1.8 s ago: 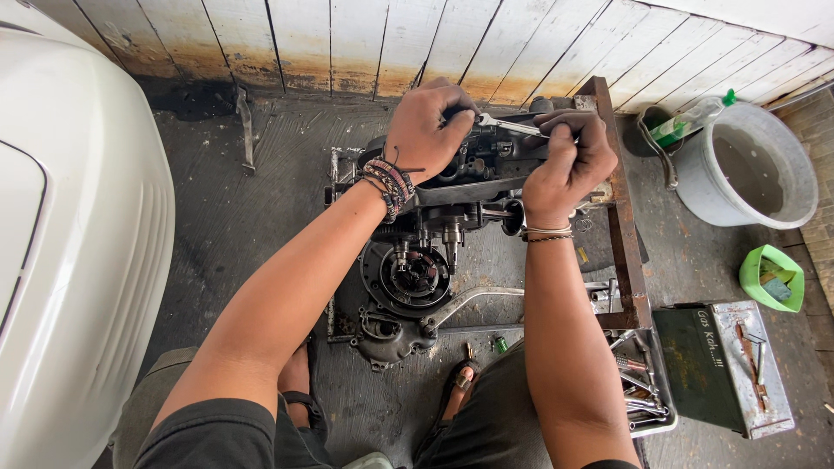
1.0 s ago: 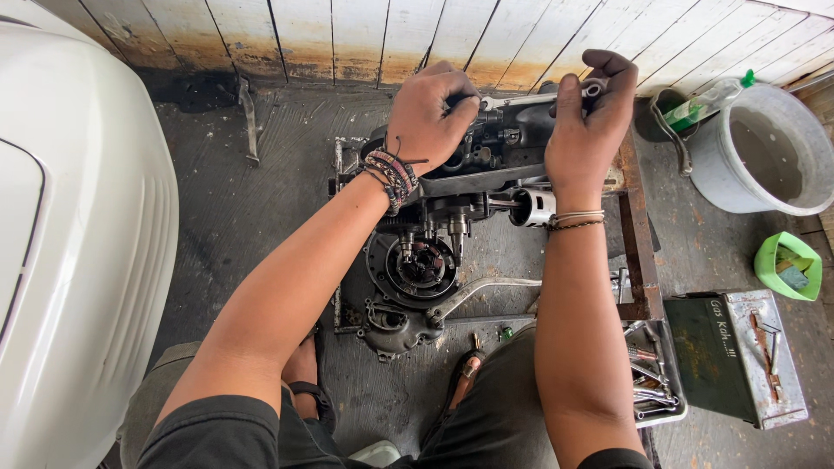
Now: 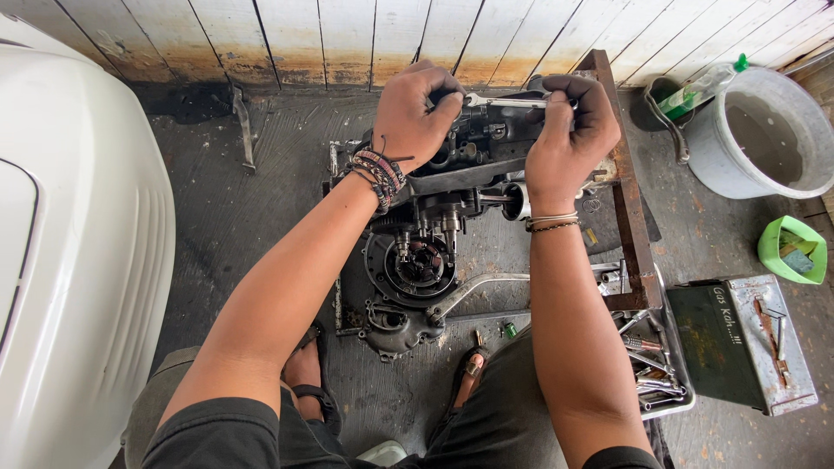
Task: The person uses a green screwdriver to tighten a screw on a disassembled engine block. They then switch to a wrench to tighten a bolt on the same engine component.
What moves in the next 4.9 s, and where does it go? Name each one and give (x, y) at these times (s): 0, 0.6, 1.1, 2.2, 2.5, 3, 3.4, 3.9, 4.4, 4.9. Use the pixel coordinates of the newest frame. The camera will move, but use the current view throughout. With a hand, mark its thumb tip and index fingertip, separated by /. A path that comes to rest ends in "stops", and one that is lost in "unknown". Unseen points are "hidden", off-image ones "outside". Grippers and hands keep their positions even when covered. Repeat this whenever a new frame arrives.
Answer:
silver combination wrench: (520, 102) (519, 87) (525, 90) (493, 126) (522, 102) (525, 94) (522, 94) (520, 96) (527, 79) (519, 104)
right hand: (561, 98)/(546, 85) (552, 71)/(555, 43) (565, 91)/(557, 61) (500, 162)/(487, 143) (545, 106)/(532, 86) (552, 92)/(551, 67) (552, 93)/(551, 70) (553, 87)/(549, 67) (562, 67)/(553, 59) (535, 99)/(535, 99)

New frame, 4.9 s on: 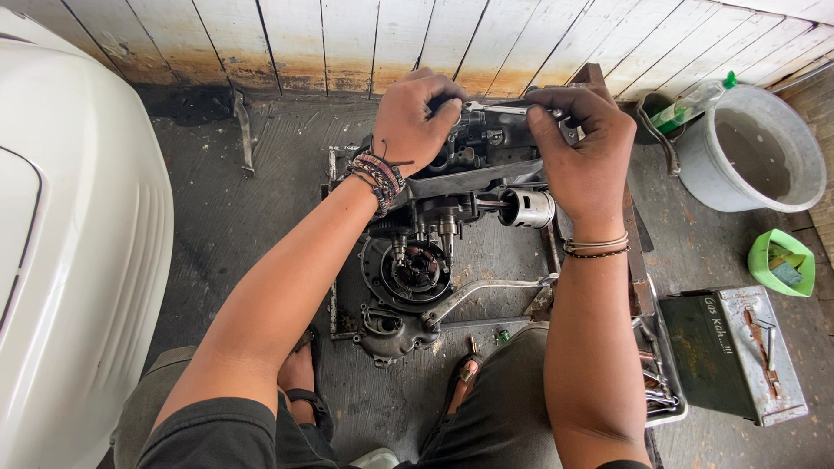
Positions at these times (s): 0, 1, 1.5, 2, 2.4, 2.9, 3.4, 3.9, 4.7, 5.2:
silver combination wrench: (517, 111) (503, 135) (519, 100) (518, 99) (519, 101) (534, 93) (533, 96) stops
left hand: (458, 101)/(466, 102) (458, 101)/(459, 111) (456, 102)/(457, 113) (457, 101)/(458, 112) (456, 101)/(459, 113) (465, 104)/(463, 110) (459, 99)/(447, 110) (468, 104)/(462, 106) (473, 99)/(451, 100) (477, 99)/(452, 100)
right hand: (533, 107)/(533, 107) (514, 157)/(508, 151) (542, 100)/(550, 64) (546, 97)/(572, 58) (561, 94)/(571, 64) (579, 97)/(581, 73) (579, 96)/(576, 78) stops

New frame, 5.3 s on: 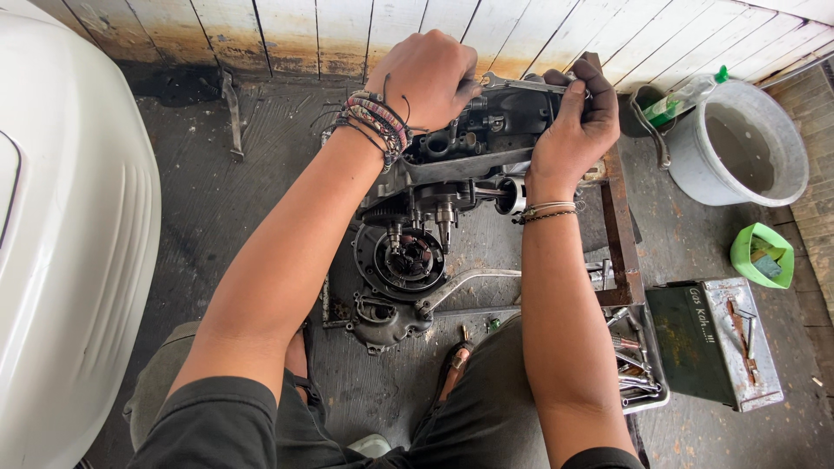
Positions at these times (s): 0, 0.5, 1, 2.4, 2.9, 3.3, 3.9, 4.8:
silver combination wrench: (536, 86) (535, 87) (536, 86) (536, 87) (542, 86) (535, 87) (523, 84) (512, 60)
left hand: (478, 83)/(459, 83) (469, 80)/(457, 90) (470, 80)/(459, 89) (465, 67)/(460, 81) (466, 86)/(461, 94) (463, 77)/(462, 90) stops
right hand: (582, 83)/(578, 65) (581, 83)/(578, 65) (580, 81)/(577, 66) (582, 85)/(577, 68) (586, 82)/(585, 64) (588, 78)/(587, 62) (567, 74)/(586, 45) (535, 57)/(565, 7)

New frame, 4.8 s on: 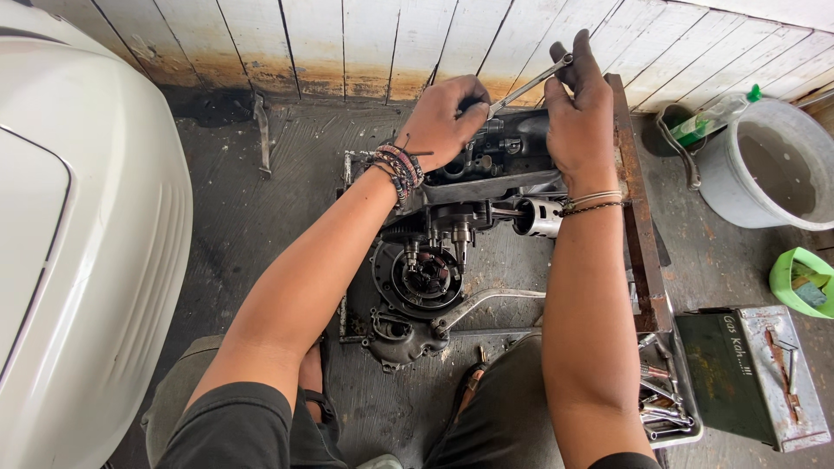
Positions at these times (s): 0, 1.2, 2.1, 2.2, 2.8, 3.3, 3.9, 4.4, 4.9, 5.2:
silver combination wrench: (529, 85) (540, 105) (534, 103) (537, 98) (506, 78) (529, 73) (539, 86) (528, 114) (498, 116) (498, 113)
right hand: (552, 81)/(583, 34) (579, 105)/(605, 65) (514, 113)/(518, 93) (511, 113)/(519, 87) (507, 102)/(482, 83) (526, 99)/(514, 63) (526, 88)/(522, 60) (506, 126)/(498, 97) (514, 112)/(484, 100) (514, 107)/(485, 100)

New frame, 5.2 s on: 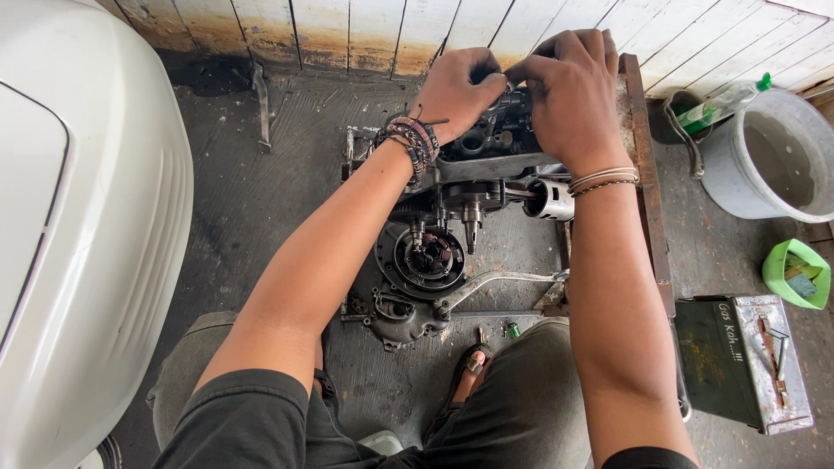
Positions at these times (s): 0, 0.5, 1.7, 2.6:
left hand: (501, 78)/(497, 92) (502, 70)/(495, 89) (497, 54)/(494, 87) (490, 96)/(507, 66)
right hand: (538, 82)/(508, 74) (538, 76)/(508, 70) (537, 100)/(524, 84) (524, 138)/(517, 98)

